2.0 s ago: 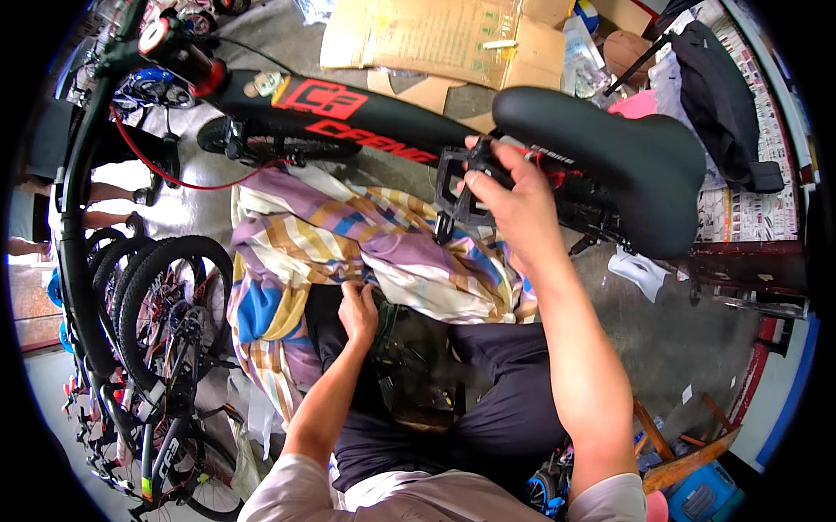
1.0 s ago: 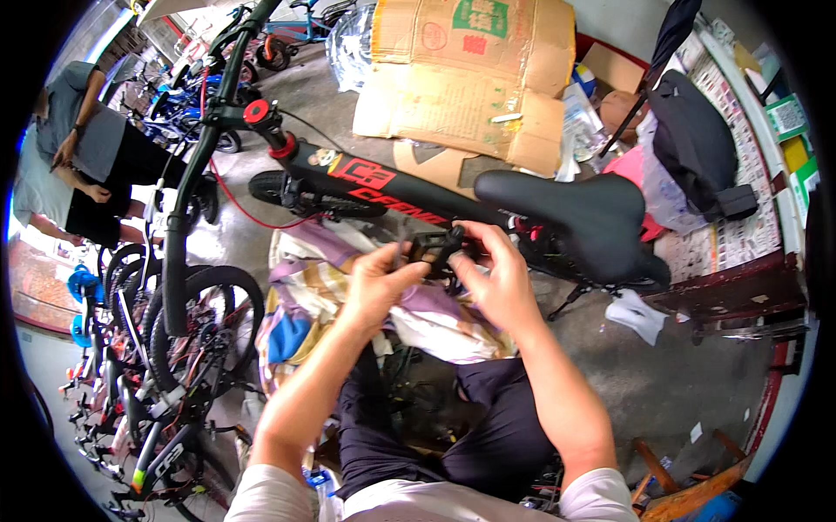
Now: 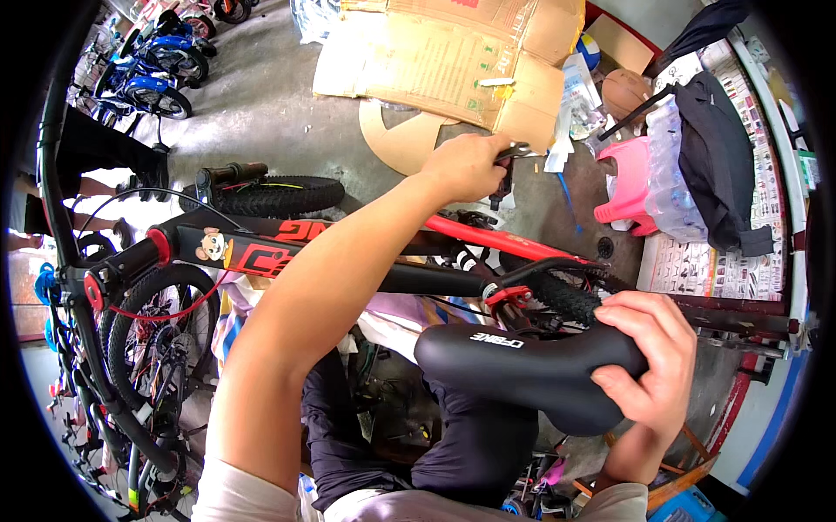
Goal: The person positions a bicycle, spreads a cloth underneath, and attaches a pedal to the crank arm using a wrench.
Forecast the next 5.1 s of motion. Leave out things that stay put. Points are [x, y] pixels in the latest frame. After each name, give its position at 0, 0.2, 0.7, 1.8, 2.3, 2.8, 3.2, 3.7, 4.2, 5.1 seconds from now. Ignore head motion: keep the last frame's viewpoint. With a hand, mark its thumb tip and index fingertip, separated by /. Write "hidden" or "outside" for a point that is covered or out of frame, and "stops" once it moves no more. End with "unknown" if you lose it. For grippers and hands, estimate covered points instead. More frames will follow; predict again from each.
black pedal with yellow reflectors: [502, 180] [511, 185] [510, 183] [508, 186] [500, 185] [507, 187] [500, 187] [493, 194] [498, 178] [494, 186]
open-end metal wrench: [508, 153] [518, 167] [504, 158] [500, 155] [504, 153] [503, 155] [508, 156] [503, 154] [501, 148] [499, 148]
left hand: [501, 169]/[499, 154] [503, 180]/[509, 160] [494, 172]/[502, 151] [519, 167]/[502, 150] [503, 167]/[499, 153] [504, 168]/[498, 150] [514, 173]/[505, 158] [509, 174]/[486, 159] [511, 179]/[485, 156] [501, 169]/[490, 147]
right hand: [588, 377]/[613, 314] [641, 378]/[619, 308] [544, 178]/[539, 177] [513, 194]/[506, 192] [527, 185]/[522, 177] [519, 192]/[518, 190] [524, 187]/[517, 181] [513, 199]/[506, 190] [517, 201]/[506, 193] [530, 195]/[521, 183]

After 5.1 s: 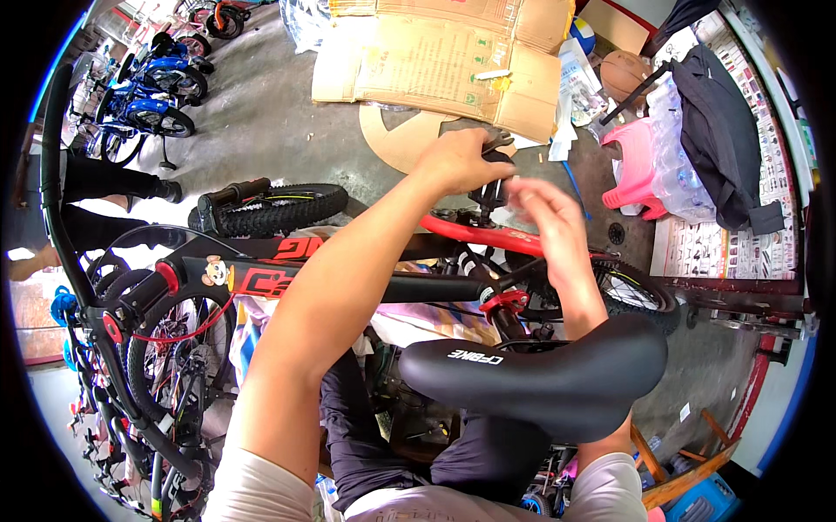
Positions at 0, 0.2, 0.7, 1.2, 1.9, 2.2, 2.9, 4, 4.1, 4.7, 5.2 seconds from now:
open-end metal wrench: [494, 144] [484, 144] [484, 144] [484, 149] [469, 140] [491, 149] [477, 147] [452, 163] [453, 164] hidden hidden
left hand: [497, 165]/[485, 144] [484, 164]/[480, 139] [490, 162]/[481, 139] [476, 167]/[478, 156] [474, 158]/[460, 146] [486, 174]/[473, 150] [470, 172]/[463, 155] [436, 171]/[421, 167] [431, 173]/[420, 170] [480, 204]/[472, 204] [505, 230]/[503, 228]
right hand: [527, 191]/[518, 178] [527, 186]/[520, 179] [510, 184]/[501, 181] [507, 178]/[499, 176] [518, 192]/[509, 187] [514, 178]/[501, 179] [513, 182]/[503, 181] [522, 225]/[529, 207] [521, 237]/[526, 219] [509, 266]/[511, 268] [507, 263]/[511, 262]

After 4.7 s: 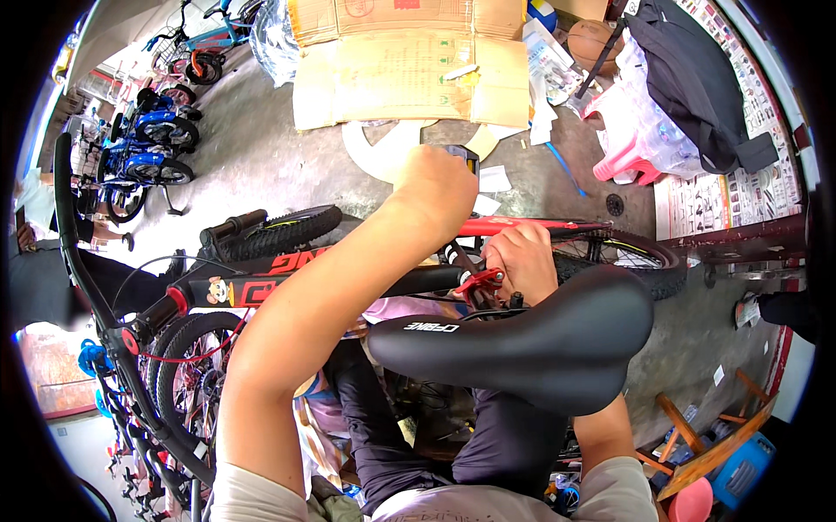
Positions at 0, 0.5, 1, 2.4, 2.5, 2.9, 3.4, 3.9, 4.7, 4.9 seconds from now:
open-end metal wrench: hidden hidden [440, 197] [445, 217] [434, 214] [434, 217] [428, 205] [419, 213] [442, 210] [445, 207]
left hand: [446, 197]/[440, 198] [472, 216]/[470, 215] [447, 210]/[450, 203] [452, 218]/[457, 208] [444, 218]/[448, 208] [430, 220]/[428, 214] [415, 209]/[413, 206] [401, 217]/[401, 208] [418, 220]/[417, 217] [423, 222]/[417, 220]
right hand: [491, 252]/[494, 254] [489, 250]/[493, 248] [489, 257]/[492, 249] [491, 250]/[494, 251] [490, 251]/[494, 251] [473, 199]/[482, 186] [451, 190]/[465, 205] [458, 181]/[456, 198] [457, 170]/[456, 195] [456, 172]/[464, 202]

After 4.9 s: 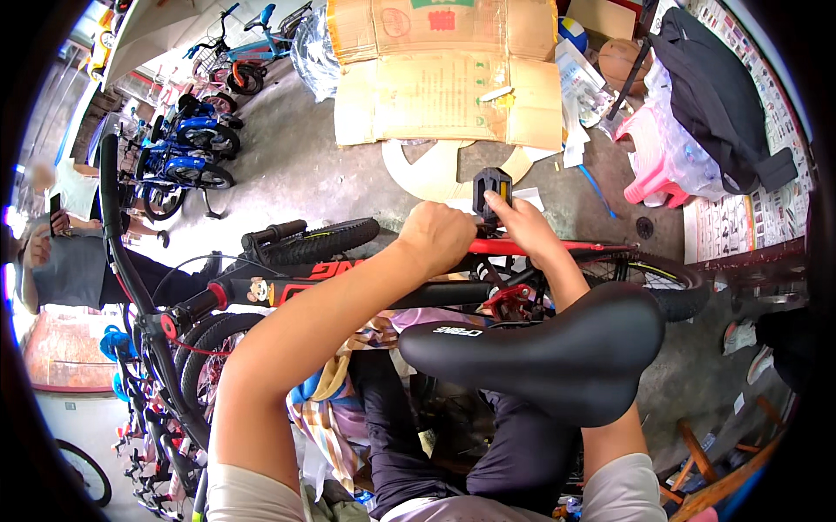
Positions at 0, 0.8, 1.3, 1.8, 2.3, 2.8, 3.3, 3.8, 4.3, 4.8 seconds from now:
black and red bicycle: [422, 294] [424, 308] [421, 307] [415, 310] [424, 316] stops
black pedal with yellow reflectors: [491, 193] [492, 203] [492, 203] [492, 203] [538, 205] stops
open-end metal wrench: [478, 226] [467, 234] [473, 230] [467, 237] [505, 238] [520, 235] [520, 237] [515, 236] [503, 234] [500, 234]
left hand: [457, 240]/[451, 238] [451, 240]/[439, 238] [463, 236]/[454, 232] [451, 237]/[443, 234] [498, 244]/[474, 242] [511, 214]/[493, 223] [500, 223]/[489, 223] [514, 218]/[501, 227] [484, 230]/[487, 228] [473, 235]/[476, 231]
right hand: [489, 193]/[497, 222] [590, 325]/[605, 292] [586, 324]/[605, 293] [588, 324]/[607, 296] [525, 201]/[543, 179] [534, 197]/[539, 184] stops

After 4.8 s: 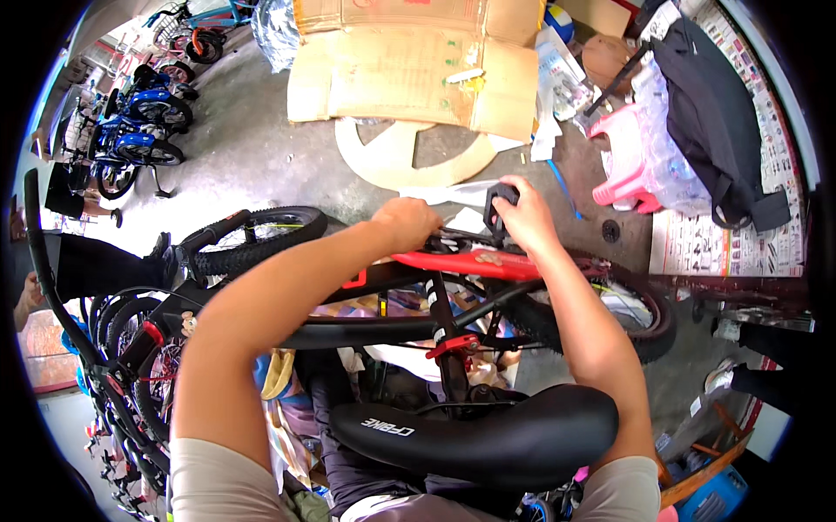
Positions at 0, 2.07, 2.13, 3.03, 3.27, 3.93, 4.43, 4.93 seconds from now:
open-end metal wrench: [455, 235] [447, 237] [447, 239] [470, 239] [472, 239] [489, 240] [490, 233] [486, 229]
left hand: [424, 235]/[429, 229] [423, 227]/[435, 239] [428, 231]/[440, 243] [460, 239]/[444, 240] [464, 237]/[451, 234] [490, 238]/[465, 236] [487, 219]/[468, 227] [484, 203]/[457, 218]

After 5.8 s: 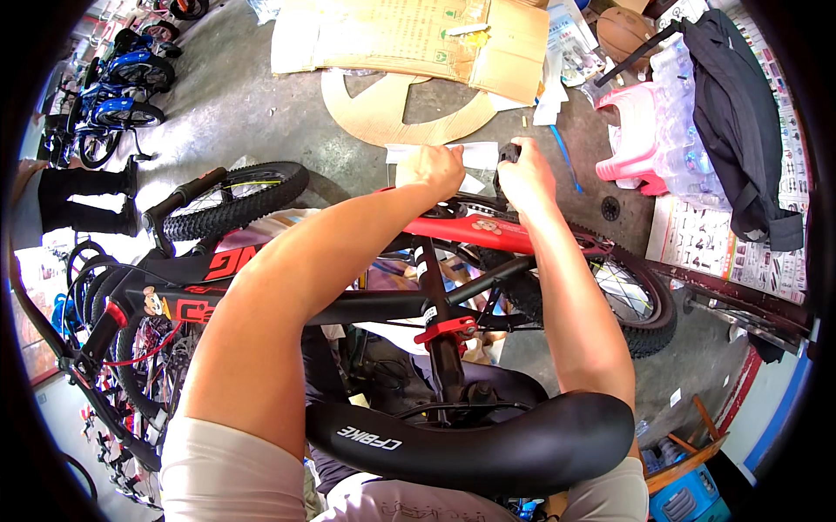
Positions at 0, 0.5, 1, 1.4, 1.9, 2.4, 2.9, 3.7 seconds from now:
left hand: [462, 148]/[438, 168] [470, 163]/[450, 161] [472, 195]/[454, 193] [469, 199]/[456, 196] [460, 197]/[464, 194] [442, 195]/[447, 192] [437, 191]/[438, 189] [435, 192]/[438, 188]

